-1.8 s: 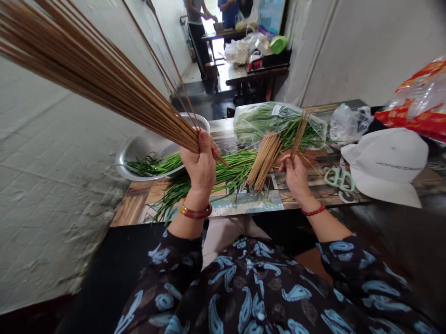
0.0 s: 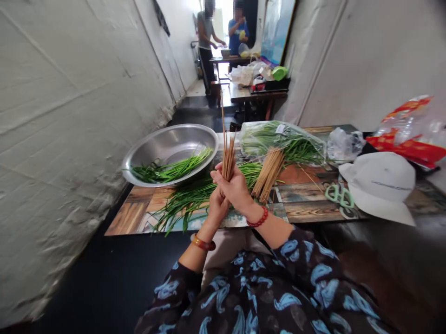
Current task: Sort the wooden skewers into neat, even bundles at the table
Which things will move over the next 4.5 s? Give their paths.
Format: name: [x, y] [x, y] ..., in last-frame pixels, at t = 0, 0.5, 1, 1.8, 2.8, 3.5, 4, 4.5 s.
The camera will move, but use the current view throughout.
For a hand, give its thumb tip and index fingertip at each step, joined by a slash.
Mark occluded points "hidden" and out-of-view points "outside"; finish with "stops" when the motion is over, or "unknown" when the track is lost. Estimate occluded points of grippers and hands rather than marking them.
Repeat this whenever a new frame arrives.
bundle of long wooden skewers: [228, 165] [223, 167] [222, 170] [202, 165] [217, 144] [242, 147] [277, 162] [245, 152]
left hand: [234, 192]/[231, 191] [231, 192]/[228, 192] [229, 193]/[228, 185] [219, 181]/[218, 183] [235, 165]/[233, 169] [260, 172]/[257, 174] [291, 187]/[286, 188] [266, 167]/[260, 175]
right hand: [212, 175]/[215, 170] [209, 170]/[213, 173] [203, 173]/[210, 171] [234, 154]/[230, 150] [275, 178]/[274, 181] [296, 191]/[296, 193] [282, 196]/[280, 200] [322, 183]/[323, 184]

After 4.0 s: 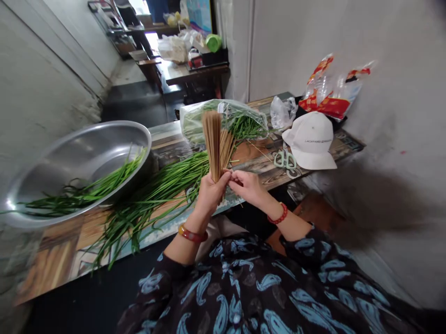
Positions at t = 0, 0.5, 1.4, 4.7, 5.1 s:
bundle of long wooden skewers: [213, 150] [168, 150] [209, 158] [243, 190] [205, 168]
single wooden skewer: [260, 150] [259, 150] [243, 171] hidden hidden
left hand: [232, 173]/[230, 175] [199, 160]/[200, 170] [229, 167]/[229, 170] [252, 185]/[252, 188] [204, 178]/[201, 182]
right hand: [228, 184]/[228, 188] [268, 157]/[270, 158] [249, 183]/[252, 187] [209, 168]/[218, 156] [214, 169]/[195, 186]

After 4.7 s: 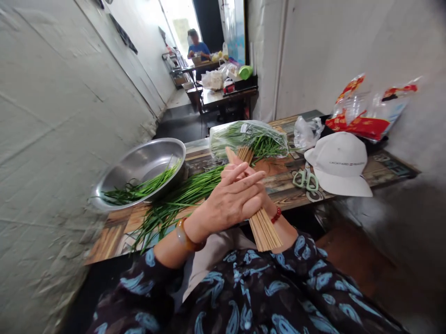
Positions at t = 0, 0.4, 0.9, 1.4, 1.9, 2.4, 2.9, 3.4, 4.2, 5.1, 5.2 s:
bundle of long wooden skewers: [252, 204] [220, 180] [203, 233] [209, 223] [211, 218] [220, 214] [222, 209] [215, 216] [183, 230] [185, 238] [187, 238]
left hand: [258, 201]/[259, 203] [219, 189]/[216, 192] [228, 222]/[226, 208] [237, 217]/[225, 218] [242, 211]/[233, 211] [249, 204]/[242, 205] [242, 196]/[234, 201] [234, 194]/[229, 200] [194, 201]/[197, 202] [200, 220]/[203, 220] [202, 226]/[208, 223]
right hand: [226, 180]/[236, 171] [227, 182]/[212, 195] [212, 193]/[216, 208] [260, 174]/[225, 174] [233, 185]/[220, 188] [239, 181]/[240, 191] [275, 165]/[273, 168] [280, 166]/[279, 168] [199, 199]/[199, 199] [203, 215]/[211, 215] [203, 210]/[212, 212]

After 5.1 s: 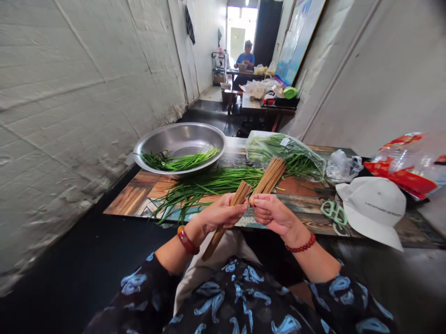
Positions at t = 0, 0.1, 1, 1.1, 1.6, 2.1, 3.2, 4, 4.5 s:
bundle of long wooden skewers: [227, 218] [231, 219] [219, 222] [219, 227] [219, 224] [234, 226] [243, 226] [315, 170] [330, 171]
left hand: [251, 207]/[245, 208] [254, 213]/[249, 213] [245, 209]/[241, 207] [247, 213]/[245, 209] [246, 213]/[238, 213] [243, 192]/[244, 208] [252, 224]/[243, 227] [264, 184]/[262, 182] [263, 178]/[262, 177]
right hand: [252, 203]/[254, 207] [253, 199]/[255, 204] [247, 206]/[246, 212] [250, 207]/[250, 211] [247, 220]/[246, 224] [253, 197]/[247, 193] [250, 210]/[244, 192] [298, 180]/[295, 184] [310, 182]/[307, 189]

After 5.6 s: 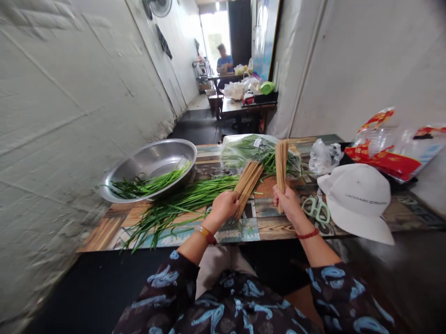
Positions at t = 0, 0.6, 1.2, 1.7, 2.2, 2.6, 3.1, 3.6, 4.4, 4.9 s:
bundle of long wooden skewers: [281, 173] [281, 187] [284, 193] stops
thick bundle of wooden skewers: [246, 187] [246, 187] [246, 187] [246, 187] [246, 187] [246, 187] [243, 188] [243, 190] [235, 189] [245, 179]
single wooden skewer: hidden [226, 183] [240, 210] [266, 177] hidden hidden hidden hidden hidden hidden
left hand: [237, 199]/[236, 204] [227, 195]/[221, 202] [234, 218]/[232, 223] [239, 218]/[236, 215] [238, 216]/[235, 216] [234, 207]/[232, 204] [239, 197]/[239, 196] [240, 194]/[240, 192] [220, 200]/[220, 203] [246, 194]/[243, 188]
right hand: [274, 184]/[275, 188] [286, 200]/[288, 195] [248, 195]/[245, 196] [265, 171]/[264, 177] [250, 184]/[252, 189] [252, 189]/[253, 194] [239, 185]/[239, 191] [239, 189]/[240, 192] [239, 193]/[245, 201] [245, 190]/[247, 193]

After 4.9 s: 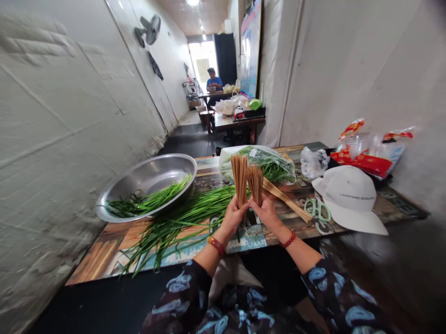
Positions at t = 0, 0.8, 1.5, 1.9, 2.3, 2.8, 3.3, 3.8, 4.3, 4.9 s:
thick bundle of wooden skewers: [247, 186] [250, 181] [229, 185] [227, 192] [228, 194] [227, 199] [245, 188] [246, 187] [251, 185] [249, 190]
left hand: [251, 200]/[246, 195] [253, 200]/[251, 191] [238, 200]/[234, 199] [227, 209]/[225, 208] [230, 221]/[227, 215] [227, 223]/[225, 218] [201, 186]/[221, 191] [198, 186]/[212, 179] [224, 199]/[223, 184] [219, 202]/[220, 199]
right hand: [249, 196]/[251, 199] [251, 194]/[249, 193] [232, 198]/[231, 197] [224, 199]/[222, 197] [222, 201]/[214, 199] [219, 202]/[215, 198] [246, 173]/[249, 177] [245, 177]/[247, 180] [238, 181]/[241, 184] [236, 186]/[237, 189]

